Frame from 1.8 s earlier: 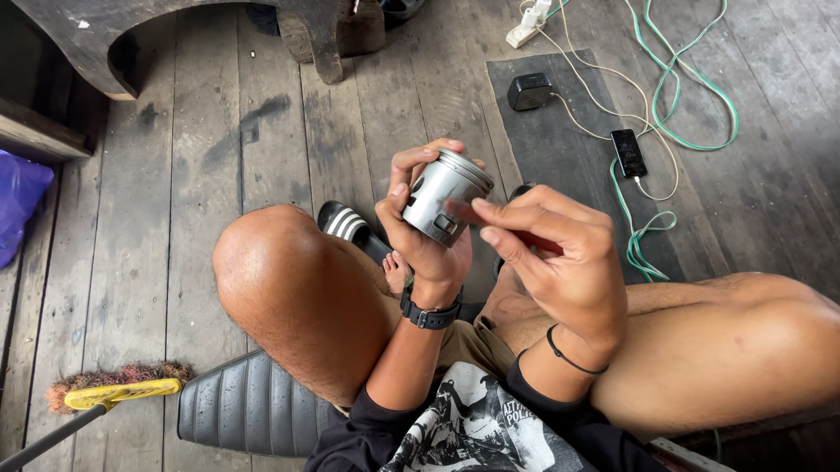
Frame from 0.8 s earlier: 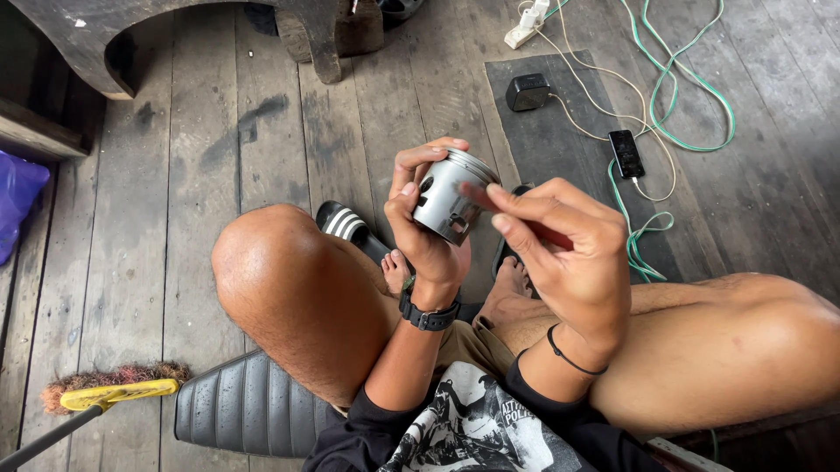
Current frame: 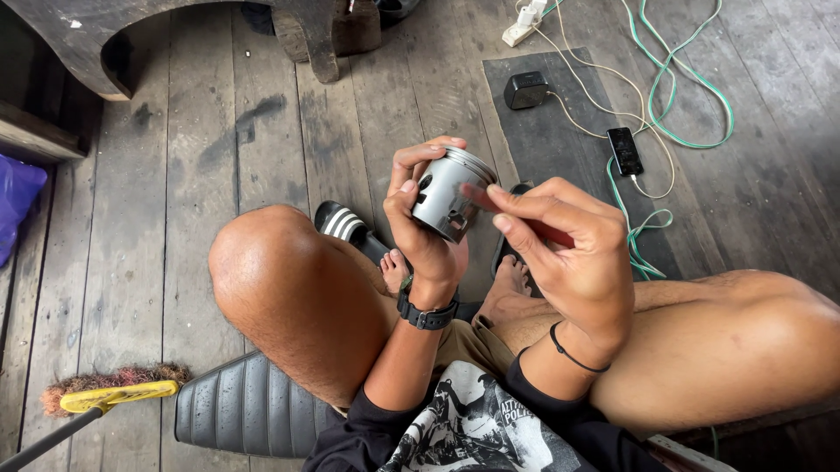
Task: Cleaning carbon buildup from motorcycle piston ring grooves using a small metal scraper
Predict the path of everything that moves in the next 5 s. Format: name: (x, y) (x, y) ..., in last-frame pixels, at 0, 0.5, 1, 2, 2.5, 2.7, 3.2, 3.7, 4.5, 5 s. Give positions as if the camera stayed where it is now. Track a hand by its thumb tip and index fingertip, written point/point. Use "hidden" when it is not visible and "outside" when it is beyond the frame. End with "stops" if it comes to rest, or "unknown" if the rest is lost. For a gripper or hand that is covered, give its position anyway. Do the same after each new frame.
silver metal piston: (451, 194) (453, 196) (460, 197) (454, 198) (460, 196) (457, 195) (459, 198) (451, 200) (437, 199) (432, 198)
small red-handled metal scraper: (517, 216) (513, 229) (519, 228) (506, 230) (517, 215) (515, 216) (510, 223) (511, 211) (494, 219) (491, 217)
left hand: (413, 185)/(446, 155) (415, 187)/(447, 158) (422, 187)/(456, 161) (418, 187)/(452, 160) (423, 187)/(456, 160) (422, 188)/(454, 161) (420, 187)/(454, 161) (412, 192)/(442, 163) (392, 189)/(426, 162) (386, 188)/(418, 159)
right hand: (496, 217)/(486, 208) (496, 227)/(484, 220) (500, 222)/(489, 215) (491, 226)/(480, 218) (498, 213)/(487, 202) (496, 216)/(483, 203) (494, 220)/(481, 209) (495, 213)/(483, 201) (478, 215)/(466, 203) (472, 218)/(463, 206)

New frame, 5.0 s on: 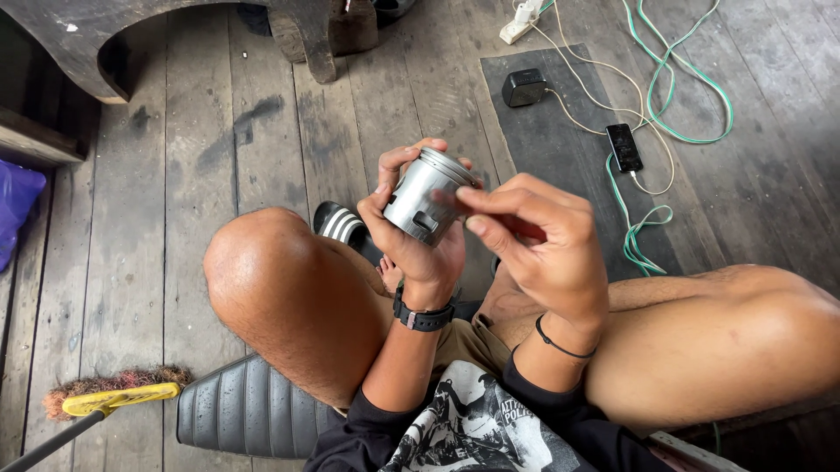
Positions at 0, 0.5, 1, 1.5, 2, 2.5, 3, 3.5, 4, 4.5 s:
small red-handled metal scraper: (488, 215) (499, 201) (490, 210) (465, 228) (472, 222) (483, 210) (472, 228) (478, 219) (473, 222) (478, 216)
right hand: (469, 216)/(460, 204) (477, 204)/(467, 189) (469, 213)/(461, 200) (455, 229)/(445, 217) (459, 224)/(446, 210) (465, 210)/(453, 193) (458, 226)/(446, 213) (463, 216)/(452, 203) (460, 218)/(449, 206) (464, 212)/(453, 200)

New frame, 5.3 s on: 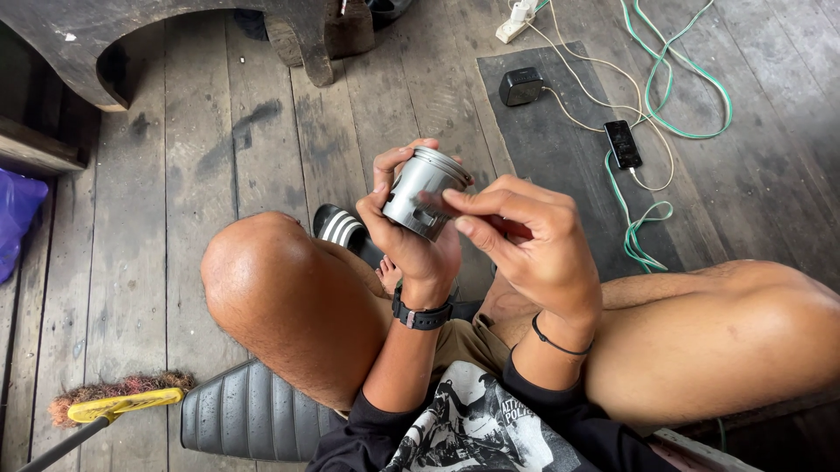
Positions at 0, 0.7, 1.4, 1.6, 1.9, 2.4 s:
small red-handled metal scraper: (474, 216) (489, 199) (481, 211) (486, 205) (480, 219) (476, 224)
right hand: (461, 213)/(449, 203) (469, 201)/(459, 187) (465, 210)/(453, 199) (469, 203)/(458, 194) (462, 215)/(454, 204) (461, 221)/(454, 212)

